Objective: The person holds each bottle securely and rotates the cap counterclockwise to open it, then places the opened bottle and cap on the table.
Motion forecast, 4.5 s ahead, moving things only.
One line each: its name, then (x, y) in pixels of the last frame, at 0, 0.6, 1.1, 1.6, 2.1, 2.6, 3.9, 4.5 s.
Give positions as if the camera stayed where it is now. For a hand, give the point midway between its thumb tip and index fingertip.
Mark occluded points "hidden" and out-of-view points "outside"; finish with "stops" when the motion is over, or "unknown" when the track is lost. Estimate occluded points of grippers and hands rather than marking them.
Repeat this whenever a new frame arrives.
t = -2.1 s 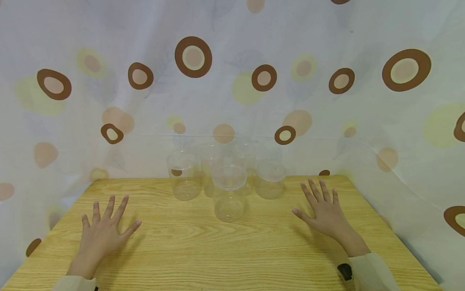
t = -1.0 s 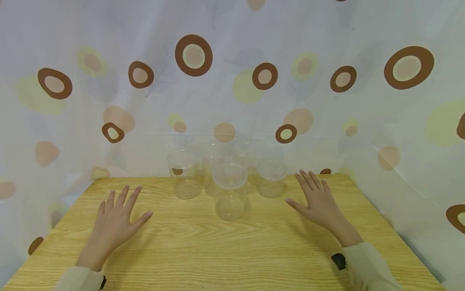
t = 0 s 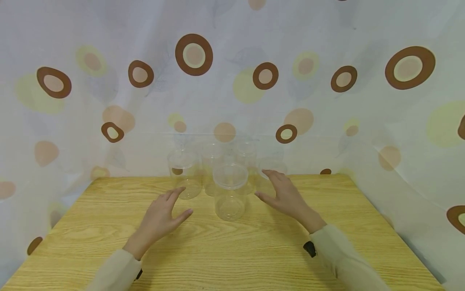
left hand: (197, 197) (219, 192) (227, 188) (230, 187) (230, 188) (229, 188) (230, 192) (227, 193)
right hand: (263, 181) (249, 176) (243, 175) stops

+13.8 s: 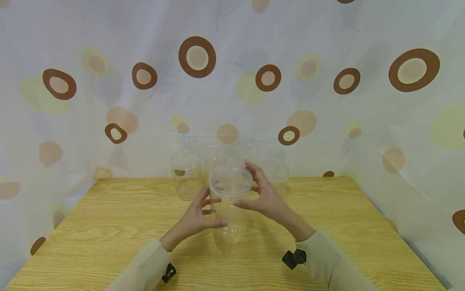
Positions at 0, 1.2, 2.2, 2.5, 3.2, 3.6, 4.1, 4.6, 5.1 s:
wide clear plastic jar: (230, 209) (232, 216) (229, 212) (228, 217) (225, 213) (208, 210) (178, 204) (154, 199) (138, 198)
wide clear plastic lid: (230, 181) (234, 187) (229, 183) (230, 187) (243, 175) (263, 175) (288, 181) (312, 190) (319, 202)
left hand: (228, 198) (229, 202) (226, 200) (227, 203) (223, 202) (206, 199) (177, 194) (154, 191) (139, 192)
right hand: (245, 180) (246, 181) (241, 180) (243, 182) (254, 172) (273, 172) (295, 177) (313, 184) (318, 193)

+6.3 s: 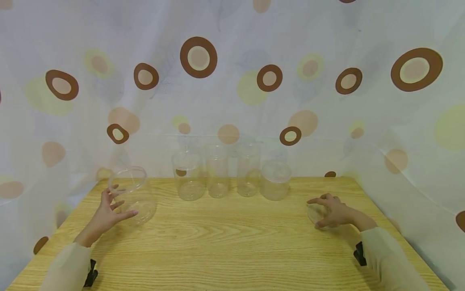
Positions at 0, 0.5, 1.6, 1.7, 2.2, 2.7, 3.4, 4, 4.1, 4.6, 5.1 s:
left hand: (135, 195) (132, 192) (156, 165) (163, 165) (195, 171) (213, 174) (219, 175) stops
right hand: (313, 211) (313, 206) (286, 164) (279, 163) (256, 156) (243, 150) (232, 148) (227, 149) stops

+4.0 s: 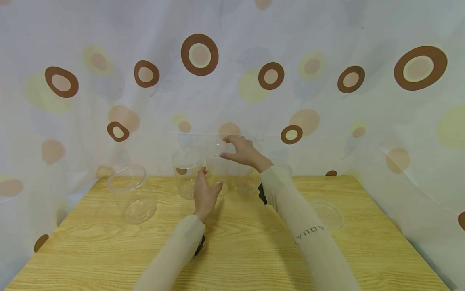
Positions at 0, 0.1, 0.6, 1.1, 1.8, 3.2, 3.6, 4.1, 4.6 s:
tall narrow clear plastic jar: (218, 171) (218, 171) (218, 171) (218, 172) (220, 177) (233, 202) stops
small clear plastic lid: (218, 149) (218, 149) (218, 149) (218, 150) (221, 152) (234, 170) stops
left hand: (220, 173) (220, 173) (220, 172) (222, 172) (225, 173) (237, 192) stops
right hand: (228, 147) (227, 147) (227, 149) (227, 149) (230, 150) (239, 168) (238, 170) (240, 172) (241, 169)

